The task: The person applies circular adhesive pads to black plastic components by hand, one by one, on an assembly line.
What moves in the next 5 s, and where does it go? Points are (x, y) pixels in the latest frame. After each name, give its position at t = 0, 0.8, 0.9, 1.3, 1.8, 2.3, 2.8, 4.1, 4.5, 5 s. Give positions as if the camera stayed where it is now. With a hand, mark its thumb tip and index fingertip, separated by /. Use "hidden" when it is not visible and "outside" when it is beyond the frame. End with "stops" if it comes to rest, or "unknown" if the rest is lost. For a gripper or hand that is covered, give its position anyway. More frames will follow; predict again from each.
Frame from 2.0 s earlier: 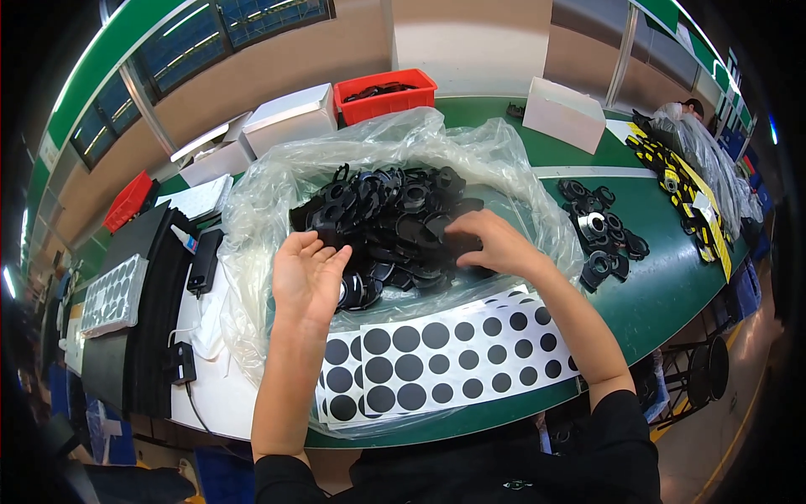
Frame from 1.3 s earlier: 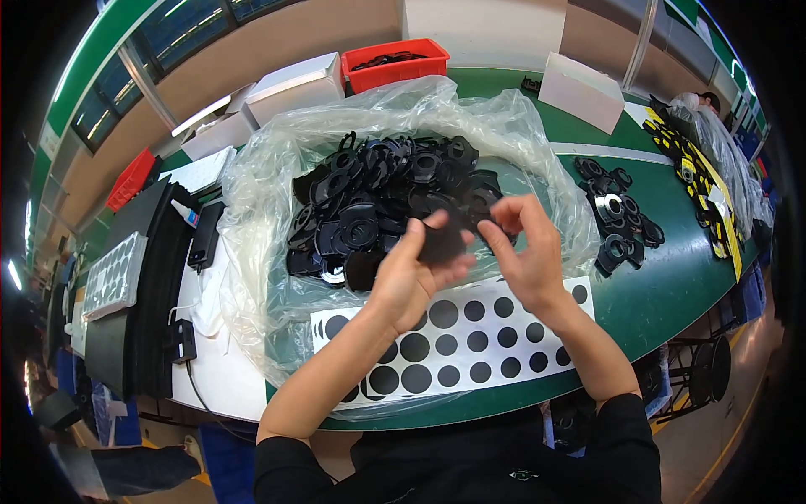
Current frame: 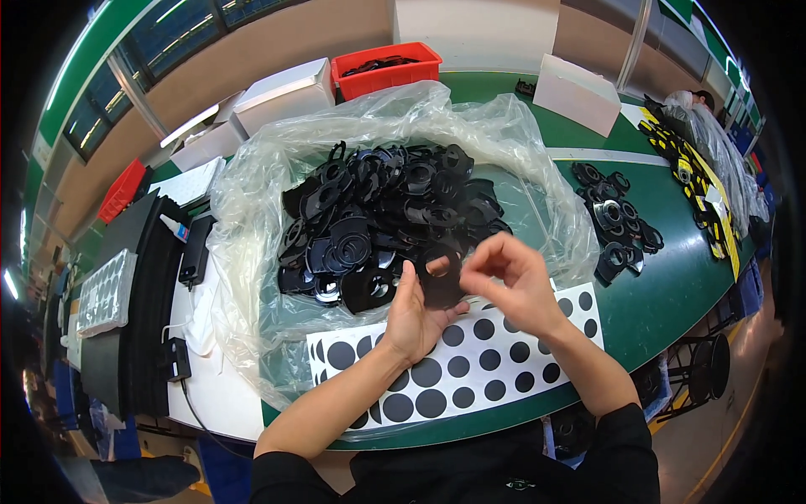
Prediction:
black plastic plate with round hole: (440, 278) (444, 284) (445, 284) (446, 285) (442, 284) (456, 288) (462, 294) (583, 158) stops
white adhesive sheet with black circles: (490, 359) (490, 359) (490, 359) (490, 359) (490, 359) (490, 359) (490, 359) (509, 341) stops
thin circular adhesive pad: (456, 266) (449, 268) (448, 268) (446, 269) (439, 270) (455, 277) (462, 285) hidden hidden hidden
left hand: (403, 262)/(451, 257) (408, 262)/(457, 267) (410, 262)/(455, 269) (440, 272)/(451, 271) (441, 276)/(451, 272) (469, 295)/(474, 286) (485, 319)/(474, 287) (437, 250)/(455, 282) (409, 263)/(446, 269) (407, 262)/(455, 274)

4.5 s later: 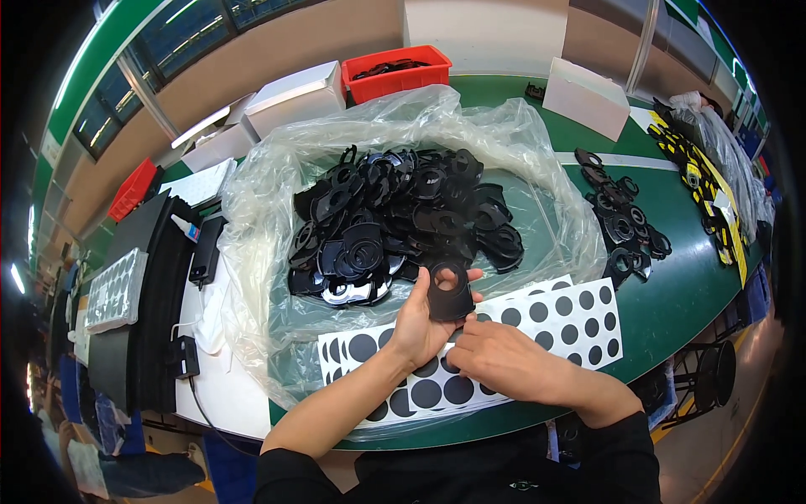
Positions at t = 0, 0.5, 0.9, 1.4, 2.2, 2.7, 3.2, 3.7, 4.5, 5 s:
black plastic plate with round hole: (450, 292) (449, 297) (451, 298) (451, 298) (449, 299) (455, 301) (468, 301) hidden hidden hidden
black plastic plate with round hole: hidden hidden hidden hidden hidden hidden hidden hidden (336, 240) (455, 290)
thin circular adhesive pad: hidden (456, 281) (455, 282) (453, 282) (446, 283) (453, 287) (471, 293) hidden hidden hidden
left hand: (418, 267)/(454, 274) (416, 266)/(463, 278) (415, 267)/(465, 278) (420, 266)/(461, 280) (447, 287)/(455, 281) (457, 294)/(468, 280) (482, 324)/(476, 286) (473, 299)/(465, 261) (343, 248)/(343, 227) (442, 262)/(456, 281)
right hand: (469, 371)/(464, 358) (469, 282)/(473, 262) (466, 280)/(474, 263) (464, 282)/(474, 267) (474, 289)/(471, 274) (476, 282)/(467, 272) (472, 290)/(494, 281) (534, 227)/(531, 222) (462, 397)/(455, 376) (463, 391)/(461, 377)

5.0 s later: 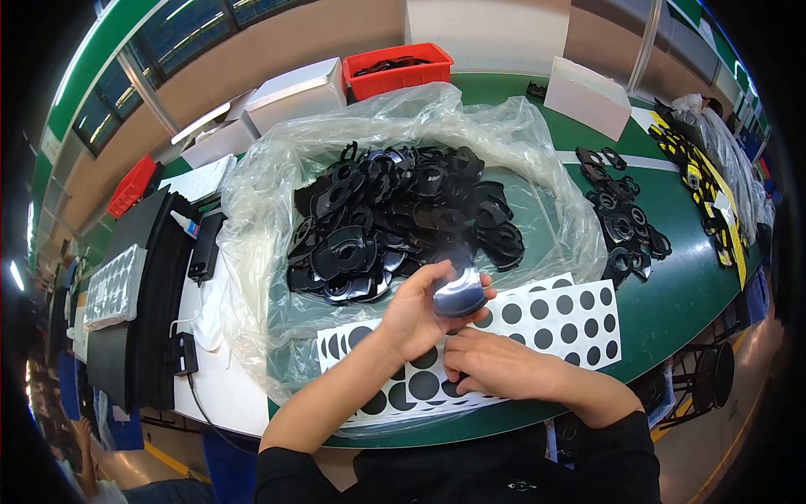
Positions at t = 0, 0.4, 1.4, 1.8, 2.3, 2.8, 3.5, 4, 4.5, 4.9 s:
black plastic plate with round hole: (457, 287) (461, 296) (460, 300) (459, 300) (460, 301) (453, 296) (471, 305) (478, 293) hidden hidden
thin circular adhesive pad: hidden (447, 368) (463, 285) (462, 285) (458, 284) (452, 284) (471, 296) (481, 280) hidden hidden
left hand: (444, 259)/(458, 278) (431, 269)/(467, 286) (428, 269)/(469, 284) (426, 269)/(471, 280) (456, 281)/(471, 284) (457, 290)/(465, 280) (492, 324)/(484, 284) (493, 321)/(479, 272) (341, 251)/(363, 235) (343, 235)/(338, 221)
right hand: (464, 389)/(462, 375) (466, 392)/(466, 386) (475, 284)/(484, 262) (473, 284)/(482, 265) (472, 287)/(482, 271) (471, 297)/(472, 272) (478, 283)/(491, 281) (503, 270)/(501, 264) (542, 234)/(539, 221) (465, 331)/(474, 305)

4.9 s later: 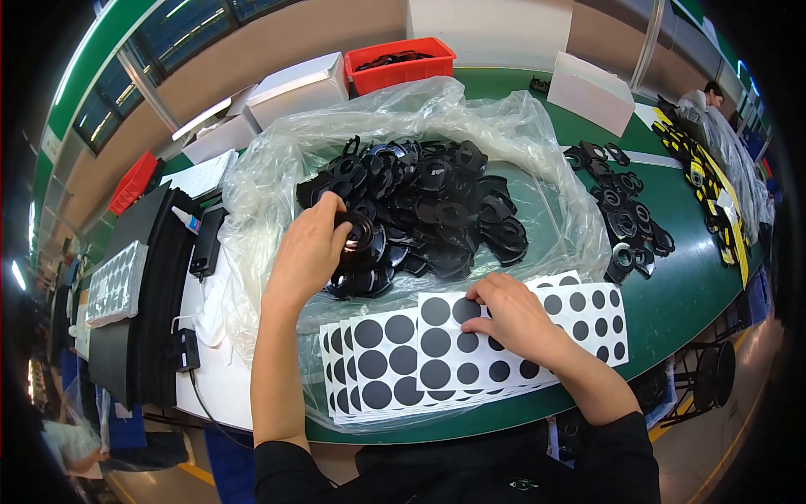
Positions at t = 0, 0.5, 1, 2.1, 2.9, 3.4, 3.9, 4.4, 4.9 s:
black plastic plate with round hole: (356, 237) (443, 258) (445, 276) (462, 290) (462, 289) (462, 291) (460, 290) (469, 294) (477, 295)
thin circular adhesive pad: hidden hidden (469, 322) (464, 278) (462, 277) (459, 277) (455, 276) (466, 283) (477, 289)
left hand: (345, 230)/(339, 216) (420, 237)/(446, 235) (403, 260)/(448, 251) (422, 260)/(476, 274) (423, 261)/(471, 274) (461, 282)/(468, 272) (459, 281)/(465, 270) (469, 291)/(476, 275) (490, 320)/(486, 290)
right hand: (468, 327)/(476, 300) (476, 337)/(480, 309) (478, 339)/(476, 315) (478, 275)/(486, 263) (477, 279)/(487, 266) (475, 282)/(485, 269) (476, 286)/(480, 270) (485, 274)/(480, 270) (478, 291)/(504, 284)

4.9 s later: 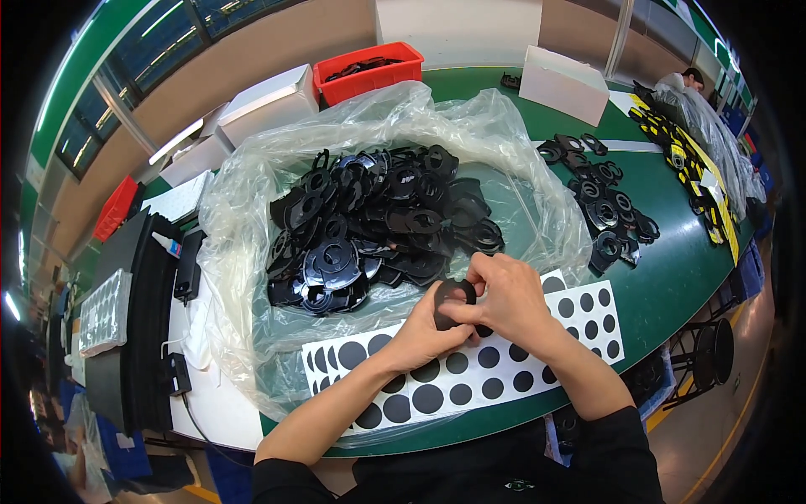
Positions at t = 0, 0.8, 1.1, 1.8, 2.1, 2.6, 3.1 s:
black plastic plate with round hole: hidden hidden (342, 258) (432, 287) (432, 291) stops
thin circular adhesive pad: hidden hidden hidden (432, 371) (457, 301) (437, 280) (436, 282)
left hand: (470, 325)/(465, 295) (366, 255)/(324, 258) (357, 268)/(322, 245) (400, 263)/(451, 262) (395, 264)/(448, 268) (397, 265)/(446, 278) (399, 264)/(444, 279)
right hand: (455, 297)/(482, 287) (515, 230)/(509, 216) (430, 382)/(424, 356) (449, 385)/(444, 366) (462, 315)/(464, 291) (450, 277)/(459, 269) (449, 279)/(458, 272)

